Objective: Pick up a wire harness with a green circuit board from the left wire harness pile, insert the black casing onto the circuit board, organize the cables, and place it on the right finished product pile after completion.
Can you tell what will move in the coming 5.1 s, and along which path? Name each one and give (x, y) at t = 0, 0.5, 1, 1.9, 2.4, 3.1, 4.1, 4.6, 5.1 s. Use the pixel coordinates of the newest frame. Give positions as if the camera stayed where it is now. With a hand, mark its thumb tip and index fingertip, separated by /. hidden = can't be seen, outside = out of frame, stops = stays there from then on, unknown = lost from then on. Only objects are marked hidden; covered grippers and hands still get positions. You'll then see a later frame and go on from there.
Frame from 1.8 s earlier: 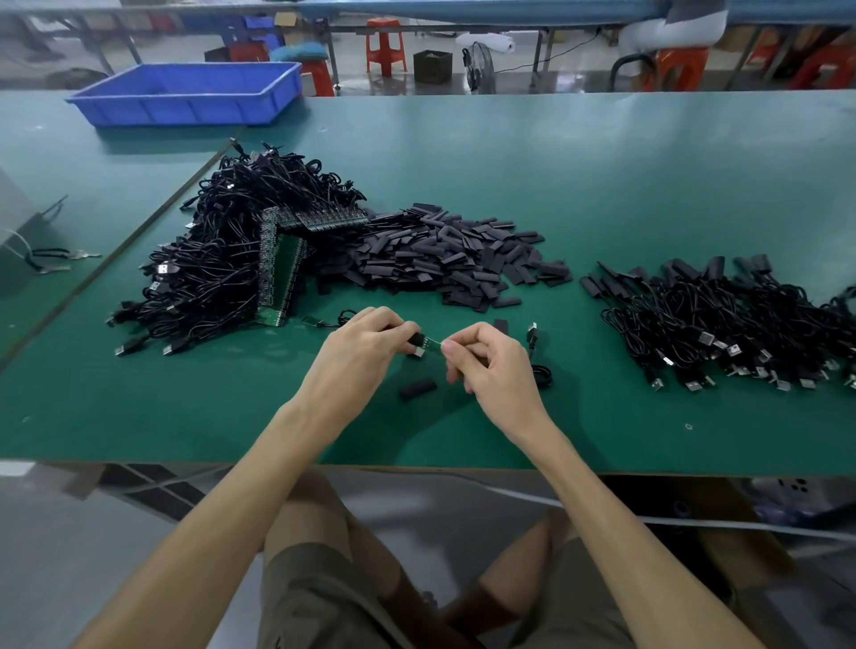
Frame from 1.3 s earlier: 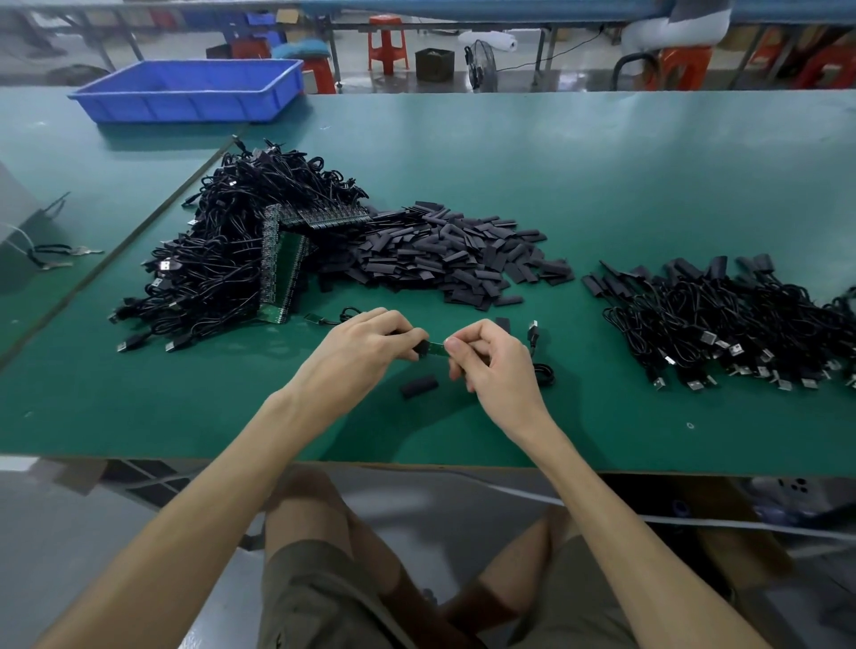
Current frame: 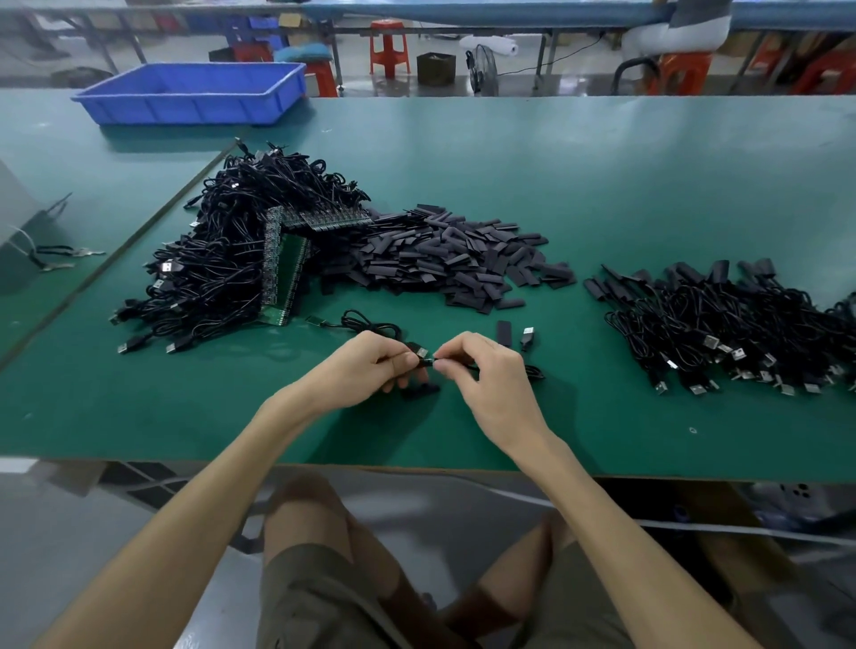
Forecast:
black USB cable with small green circuit board: (531, 369) (529, 371) (527, 372) (527, 368) (526, 368) (531, 367) (548, 371) (625, 349) (634, 348)
small black casing: (419, 361) (421, 361) (422, 365) (423, 360) (421, 363) (422, 352) (426, 351) (558, 295) (592, 290)
left hand: (414, 355)/(415, 381) (421, 360)/(423, 373) (421, 368)/(428, 378) (420, 364)/(429, 354) (417, 370)/(419, 354) (403, 350)/(411, 342) (401, 348)/(405, 341) (425, 388)/(428, 375) (412, 379)/(411, 374)
right hand: (438, 364)/(439, 361) (437, 358)/(437, 355) (438, 360)/(436, 354) (439, 364)/(440, 356) (436, 367)/(436, 363) (439, 361)/(442, 353) (463, 367)/(462, 360) (549, 319)/(590, 292) (527, 324)/(546, 298)

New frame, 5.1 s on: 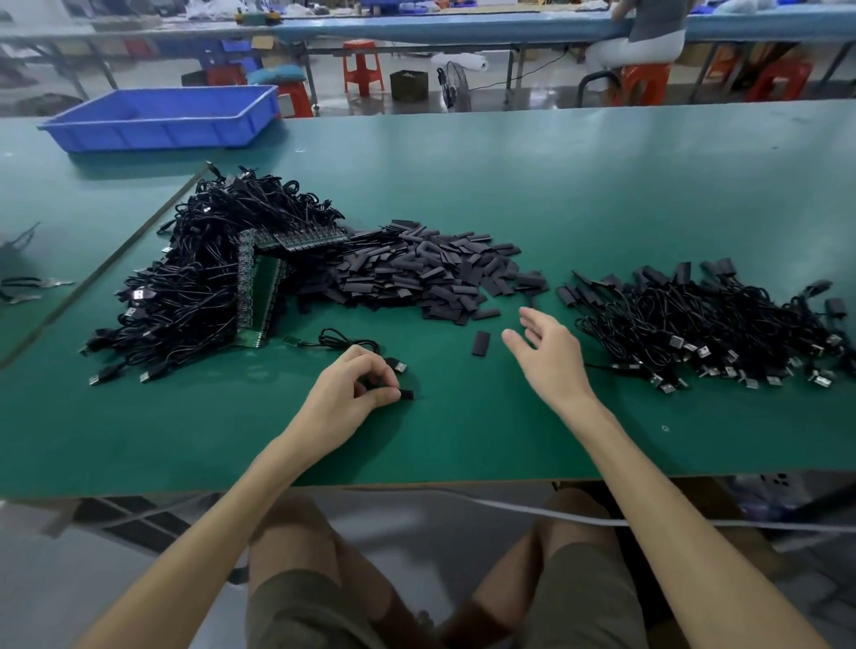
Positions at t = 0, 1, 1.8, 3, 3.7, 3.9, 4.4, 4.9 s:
black USB cable with small green circuit board: (345, 341) (341, 341) (401, 364) (470, 375) (477, 376) stops
small black casing: (403, 395) hidden (398, 390) (399, 389) (411, 369) (412, 372) (414, 366) (418, 376)
left hand: (395, 394)/(393, 388) (392, 378)/(394, 371) (365, 357)/(359, 348) (397, 378)/(397, 357) (401, 374)/(412, 363) (399, 375)/(412, 364) (382, 379)/(408, 364) (393, 384)/(418, 368)
right hand: (505, 333)/(523, 306) (406, 363)/(395, 349) (470, 352)/(460, 348) (444, 367)/(446, 368) (447, 370)/(442, 370) stops

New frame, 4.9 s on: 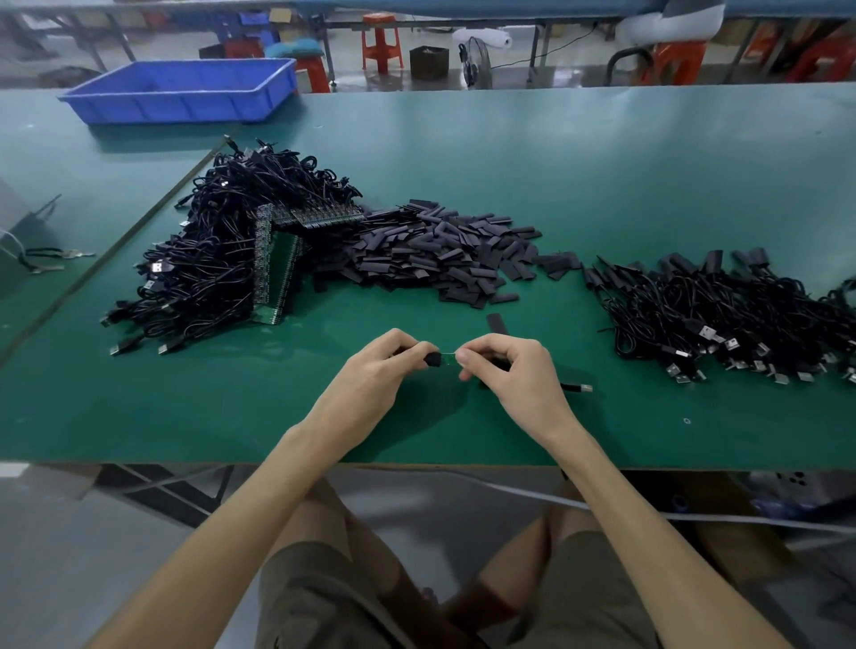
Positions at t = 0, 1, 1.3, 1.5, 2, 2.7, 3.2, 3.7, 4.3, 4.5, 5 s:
black USB cable with small green circuit board: (499, 363) (493, 367) (486, 364) (487, 364) (484, 372) (494, 366) (490, 370) (486, 373) (483, 376) (483, 375) (493, 367)
left hand: (405, 366)/(431, 351) (441, 368)/(449, 371) (437, 360)/(447, 368) (442, 364)/(452, 370) (444, 370)/(452, 373) (431, 364)/(439, 353) (432, 364)/(438, 351) (439, 369)/(430, 355) (443, 382)/(446, 368) (447, 383)/(448, 370) (438, 358)/(440, 350)
right hand: (460, 354)/(456, 360) (451, 358)/(457, 368) (458, 367)/(451, 362) (461, 364)/(453, 360) (456, 370)/(454, 364) (460, 375)/(467, 369) (452, 381)/(460, 370) (449, 388)/(468, 381) (447, 392)/(460, 384) (448, 390)/(461, 381) (453, 383)/(470, 378)

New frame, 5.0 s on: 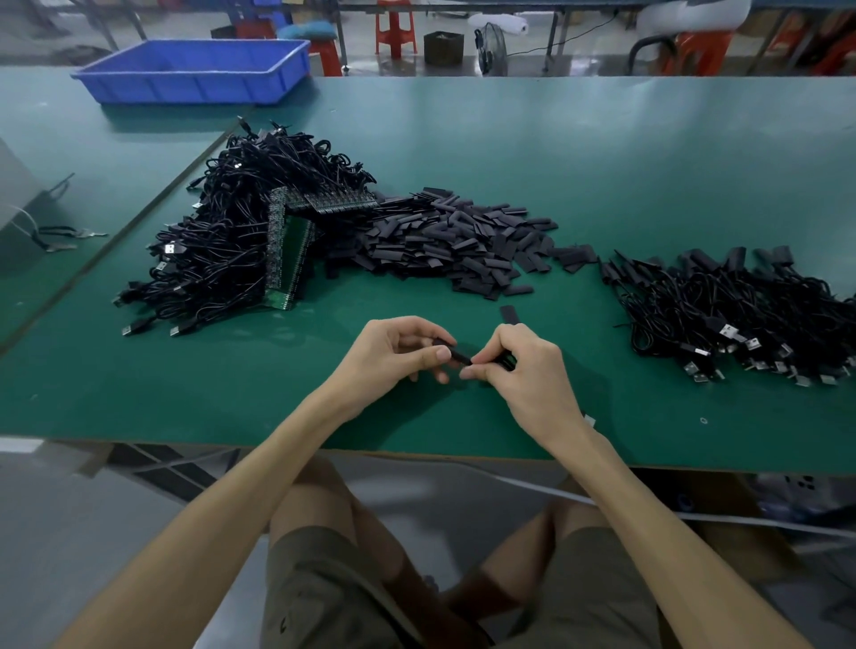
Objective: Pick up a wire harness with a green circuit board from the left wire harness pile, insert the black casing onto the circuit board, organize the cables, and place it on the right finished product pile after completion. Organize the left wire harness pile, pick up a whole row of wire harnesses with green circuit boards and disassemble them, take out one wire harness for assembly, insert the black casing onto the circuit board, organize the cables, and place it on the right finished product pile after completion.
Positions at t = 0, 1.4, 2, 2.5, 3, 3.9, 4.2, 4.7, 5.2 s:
black USB cable with small green circuit board: (506, 360) (496, 358) (488, 362) (487, 364) (589, 376) (626, 297) stops
small black casing: (455, 353) (456, 349) (453, 348) (452, 340) (542, 282) (588, 264) (588, 264) hidden hidden
small black casing: (510, 314) (510, 314) (510, 314) (510, 314) (510, 314) (510, 314) (510, 314) (529, 317) (523, 313)
green circuit board strip with black cables: (276, 240) (276, 240) (276, 240) (276, 240) (276, 240) (276, 240) (276, 240) (276, 240) (271, 218)
left hand: (450, 349)/(452, 341) (438, 343)/(447, 334) (436, 341)/(433, 341) (437, 339)/(442, 331) (428, 334)/(439, 333) (424, 342)/(439, 344) (392, 311)/(407, 303) (277, 266)/(253, 256) (274, 259)/(261, 251)
right hand: (464, 375)/(482, 370) (474, 359)/(476, 335) (460, 364)/(465, 347) (461, 356)/(468, 344) (541, 290)/(555, 274) (565, 289)/(579, 275) (524, 296)/(538, 275) (500, 304)/(506, 290) (498, 307)/(503, 292)

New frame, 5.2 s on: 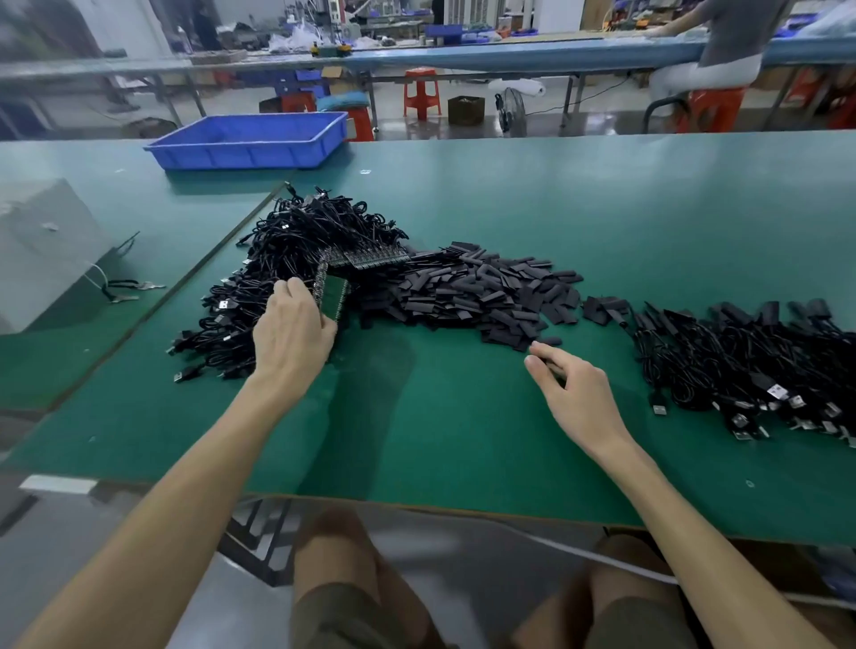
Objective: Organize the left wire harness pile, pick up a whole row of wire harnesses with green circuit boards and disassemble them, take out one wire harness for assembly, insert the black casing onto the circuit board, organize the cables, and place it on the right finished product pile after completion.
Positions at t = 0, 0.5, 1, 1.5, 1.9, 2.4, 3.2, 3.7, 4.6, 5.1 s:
green circuit board strip with black cables: (321, 281) (321, 291) (322, 265) (302, 254) (304, 256) (313, 269) (295, 234) (350, 217) (428, 269) (460, 348)
green circuit board strip with black cables: (334, 300) (334, 300) (334, 300) (334, 300) (334, 300) (353, 301) (320, 325) (319, 336) hidden hidden
left hand: (316, 313)/(305, 306) (368, 338)/(369, 311) (315, 349)/(340, 301) (291, 342)/(295, 320) (284, 332)/(299, 296) (342, 317)/(325, 312) (252, 264)/(275, 241) (310, 238)/(341, 205) (382, 293)/(434, 259) (458, 370)/(463, 325)
right hand: (528, 361)/(532, 346) (534, 356)/(534, 342) (540, 356)/(537, 343) (540, 357)/(536, 344) (541, 358)/(535, 347) (541, 360)/(535, 349) (543, 364)/(533, 355) (543, 363)/(533, 354) (516, 360)/(513, 354) (466, 321)/(433, 336)

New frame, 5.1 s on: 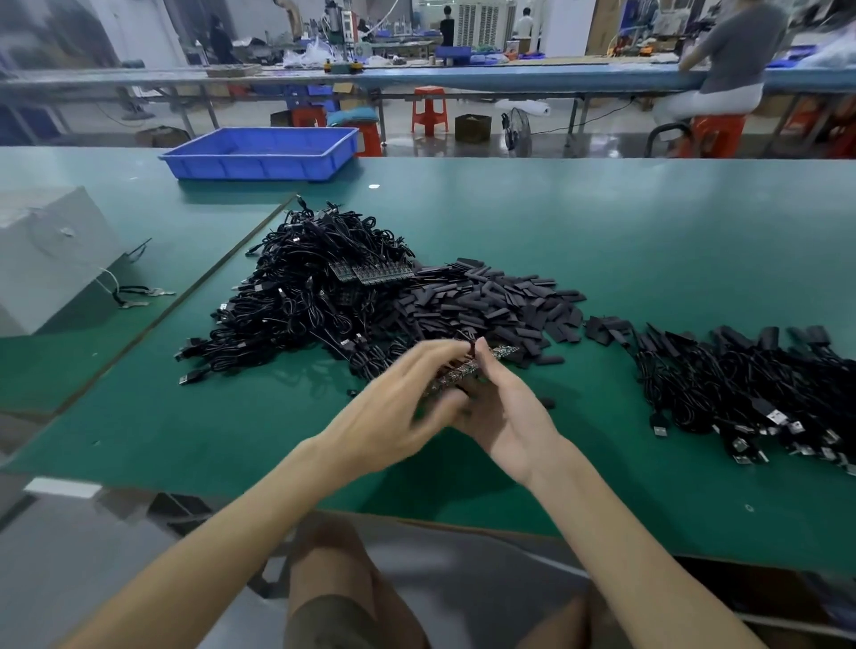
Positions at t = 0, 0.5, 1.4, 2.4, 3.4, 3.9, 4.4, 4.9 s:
green circuit board strip with black cables: (465, 368) (449, 342) (459, 350) (494, 360) (537, 393) (534, 408) (532, 371) (530, 372)
green circuit board strip with black cables: hidden hidden hidden hidden (326, 367) (315, 385) stops
left hand: (462, 387)/(467, 343) (356, 369)/(347, 343) (393, 364)/(379, 357) (387, 382)/(382, 362) (253, 420)/(297, 400) (472, 344)/(486, 311) (510, 356)/(510, 348) (509, 364)/(507, 363)
right hand: (471, 339)/(438, 353) (462, 325)/(434, 304) (481, 341)/(454, 324) (508, 356)/(485, 348) (538, 356)/(497, 358) (505, 373)/(540, 402) (513, 368)/(506, 379) (519, 375)/(513, 387)

